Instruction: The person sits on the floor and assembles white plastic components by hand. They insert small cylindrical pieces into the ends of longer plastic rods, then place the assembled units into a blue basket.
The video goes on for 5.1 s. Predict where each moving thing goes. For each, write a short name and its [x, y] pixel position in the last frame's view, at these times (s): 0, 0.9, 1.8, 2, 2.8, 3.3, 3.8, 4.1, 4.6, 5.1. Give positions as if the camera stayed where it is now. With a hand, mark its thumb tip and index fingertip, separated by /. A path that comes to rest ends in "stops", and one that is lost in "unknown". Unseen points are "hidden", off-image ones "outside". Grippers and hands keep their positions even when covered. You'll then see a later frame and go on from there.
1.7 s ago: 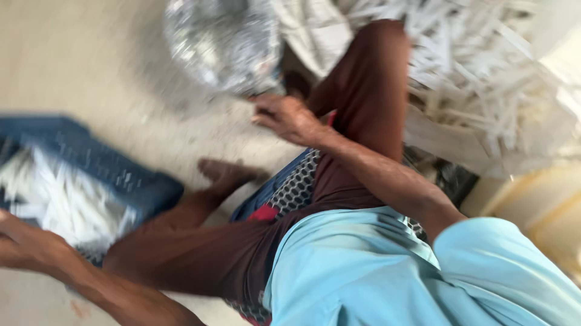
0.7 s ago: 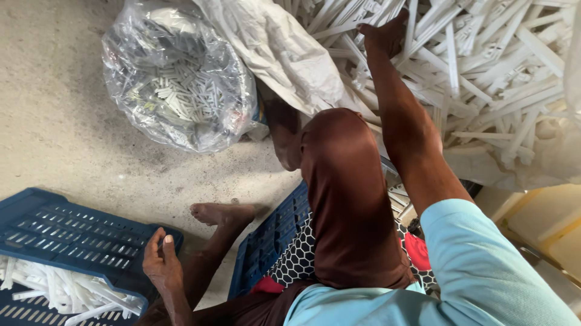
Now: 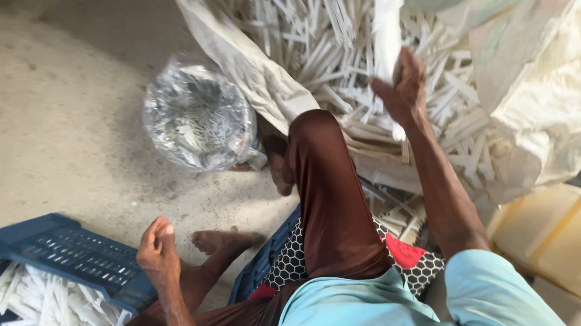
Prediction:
long white plastic rod: [389, 59] [226, 227] [245, 167] [240, 167] [255, 118] [256, 177] [245, 204] [236, 181] [225, 188] [141, 186]
long white plastic rod: [385, 54] [194, 272] [222, 206] [237, 194] [217, 217] [196, 228] [174, 221] [196, 211] [218, 210] [134, 193]
long white plastic rod: [388, 50] [223, 226] [241, 163] [235, 164] [254, 113] [189, 199] [162, 235] [185, 222] [204, 207] [128, 199]
left hand: [171, 226]/[161, 218] [192, 259]/[186, 252] [234, 203]/[223, 190] [262, 190]/[241, 183] [223, 213]/[216, 208] [194, 214]/[186, 211] [183, 223]/[171, 218] [199, 215]/[193, 201] [228, 202]/[223, 189] [153, 196]/[140, 188]
right hand: [370, 80]/[387, 62] [210, 230]/[203, 221] [228, 175]/[235, 170] [232, 170]/[239, 170] [254, 146]/[257, 140] [247, 195]/[244, 190] [240, 220]/[238, 216] [242, 186]/[234, 186] [227, 199]/[227, 196] [226, 106]/[225, 105]

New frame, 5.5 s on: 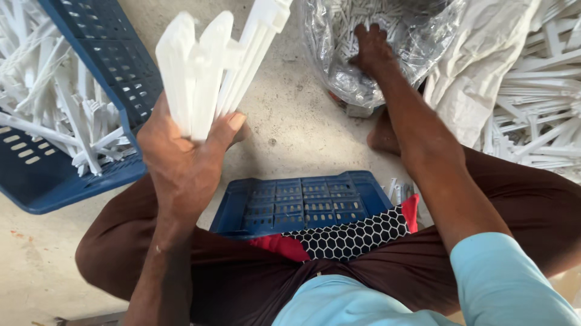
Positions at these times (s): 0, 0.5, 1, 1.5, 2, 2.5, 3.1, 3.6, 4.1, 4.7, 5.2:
long white plastic rod: [245, 68] [285, 68] [314, 99] [378, 156] [337, 196] [345, 189] [351, 211] [350, 195] [353, 192] [351, 199] [354, 196]
long white plastic rod: [207, 80] [257, 82] [284, 107] [346, 153] [324, 183] [333, 175] [335, 198] [336, 180] [338, 177] [343, 183] [343, 181]
long white plastic rod: [179, 77] [240, 78] [271, 101] [332, 149] [320, 176] [325, 166] [329, 189] [329, 173] [332, 169] [336, 175] [338, 173]
handful of small white cylindrical pieces: hidden [388, 24] [429, 49] [538, 187] [530, 207] [496, 194] [504, 215] [484, 215] [489, 211] [479, 205] [470, 202]
left hand: [235, 114]/[210, 83] [267, 114]/[246, 98] [281, 143]/[270, 117] [336, 191]/[326, 149] [336, 212]/[329, 180] [337, 206]/[334, 173] [342, 231]/[340, 190] [337, 215]/[329, 179] [336, 211]/[328, 176] [337, 218]/[334, 179] [337, 212]/[335, 182]
right hand: [353, 58]/[355, 36] [377, 24]/[378, 7] [436, 31]/[436, 24] [523, 181]/[534, 168] [538, 208]/[528, 198] [492, 191]/[489, 183] [499, 217]/[503, 205] [450, 214]/[450, 201] [461, 207]/[462, 198] [450, 207]/[453, 192] [447, 193]/[443, 188]

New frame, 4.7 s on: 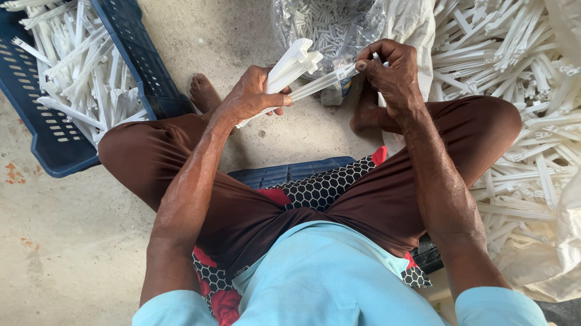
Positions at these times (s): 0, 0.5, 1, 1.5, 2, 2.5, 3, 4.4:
handful of small white cylindrical pieces: [376, 60] [372, 64] [369, 68] [366, 71] [365, 72] [365, 73] hidden hidden
right hand: [356, 62]/[360, 59] [354, 58]/[359, 70] [352, 64]/[359, 76] [353, 74]/[355, 75] [351, 67]/[358, 84] [356, 76]/[359, 77] [354, 66]/[359, 84] [346, 81]/[356, 87]

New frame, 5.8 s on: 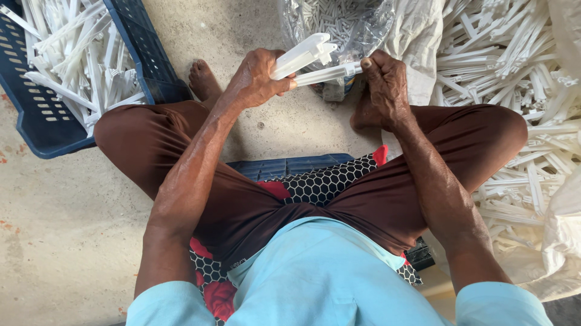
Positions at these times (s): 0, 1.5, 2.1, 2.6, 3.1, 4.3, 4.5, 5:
long white plastic rod: [307, 79] [305, 79] [304, 79] [304, 77] [303, 75] [303, 74] [302, 73] [280, 40]
long white plastic rod: [300, 63] [299, 63] [299, 63] [299, 62] [300, 64] [302, 63] [300, 60] [265, 31]
long white plastic rod: [295, 55] [294, 54] [295, 55] [295, 53] [297, 56] [299, 57] [297, 53] [258, 25]
left hand: [293, 83]/[290, 72] [294, 82]/[288, 74] [295, 82]/[288, 73] [294, 80]/[287, 72] [295, 81]/[288, 60] [297, 79]/[291, 63] [297, 77]/[290, 63] [261, 52]/[245, 36]
right hand: [362, 60]/[365, 75] [365, 63]/[369, 71] [360, 62]/[366, 66] [362, 62]/[367, 70] [363, 56]/[367, 75] [360, 50]/[367, 75] [360, 53]/[368, 67] [378, 52]/[378, 64]

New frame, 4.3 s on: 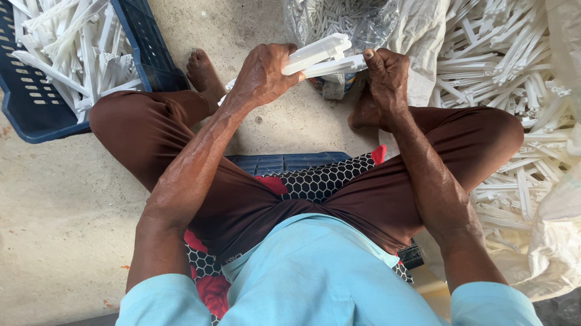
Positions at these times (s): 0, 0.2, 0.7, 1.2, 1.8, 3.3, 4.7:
long white plastic rod: [309, 72] [308, 70] [288, 35] hidden hidden hidden hidden
long white plastic rod: [309, 60] [307, 57] [273, 25] [284, 38] [298, 56] [317, 63] [315, 82]
long white plastic rod: [306, 53] [304, 50] [266, 18] [275, 24] [287, 33] [312, 49] [313, 68]
handful of small white cylindrical pieces: hidden hidden hidden [384, 70] [401, 62] [406, 56] hidden
left hand: [303, 76]/[297, 59] [303, 74]/[296, 59] [268, 46]/[253, 28] unknown
right hand: [368, 51]/[372, 76] [368, 53]/[374, 68] [384, 54]/[383, 66] [378, 64]/[379, 60] [392, 59]/[394, 52] [409, 45]/[409, 47] [380, 54]/[377, 75]

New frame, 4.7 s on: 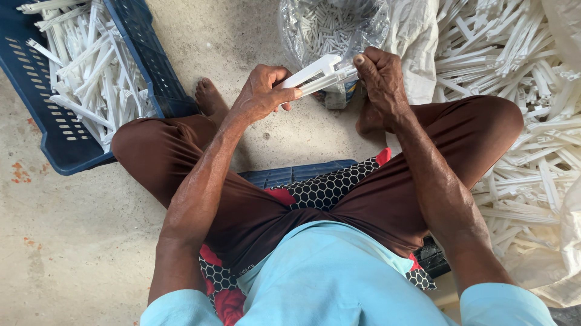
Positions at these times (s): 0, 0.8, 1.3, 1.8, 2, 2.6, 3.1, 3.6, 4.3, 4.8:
right hand: [358, 56]/[361, 75] [362, 60]/[363, 77] [359, 67]/[362, 81] stops

